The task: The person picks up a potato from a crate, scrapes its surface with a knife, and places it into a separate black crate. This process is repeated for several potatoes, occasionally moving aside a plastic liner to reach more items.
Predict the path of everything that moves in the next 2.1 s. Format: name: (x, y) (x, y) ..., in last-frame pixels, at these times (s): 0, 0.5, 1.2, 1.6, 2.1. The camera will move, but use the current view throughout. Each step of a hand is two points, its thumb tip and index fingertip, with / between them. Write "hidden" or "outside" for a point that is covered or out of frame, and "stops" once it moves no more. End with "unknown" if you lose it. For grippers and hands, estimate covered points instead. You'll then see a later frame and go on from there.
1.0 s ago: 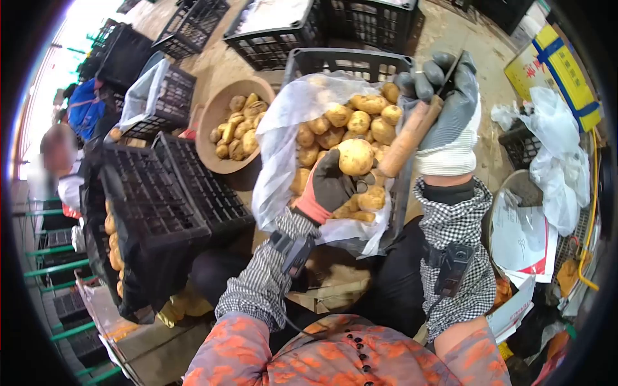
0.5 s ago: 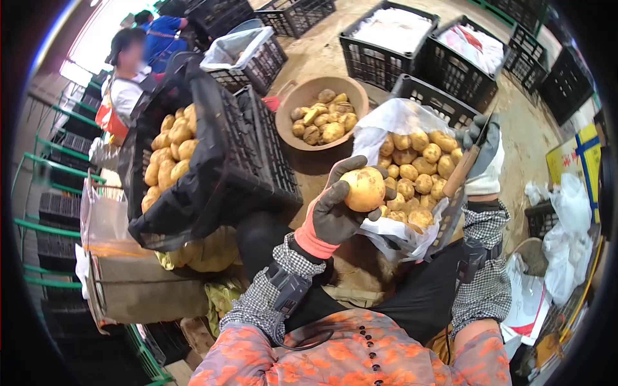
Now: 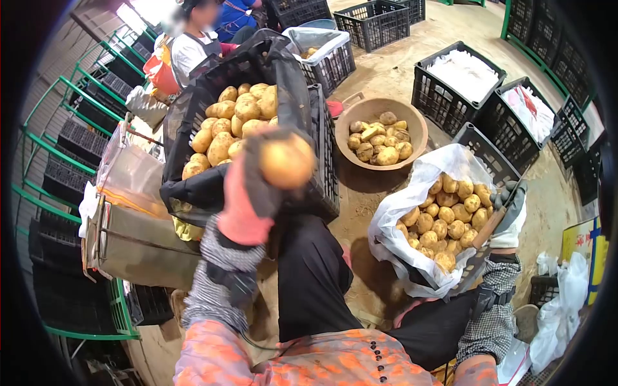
oval yellow-brown potato: hidden hidden (451, 185) (462, 184) (440, 200)
wooden-handled knife: (495, 218) (498, 218) (537, 225) (528, 214) (451, 202)
left hand: (254, 134)/(287, 127) (257, 100)/(259, 97) (449, 204)/(449, 176) (464, 191)/(465, 175) (440, 219)/(446, 179)
right hand: (521, 184)/(511, 185) (526, 185)/(514, 185) (564, 213)/(556, 202) (550, 194)/(537, 188) (453, 213)/(457, 202)

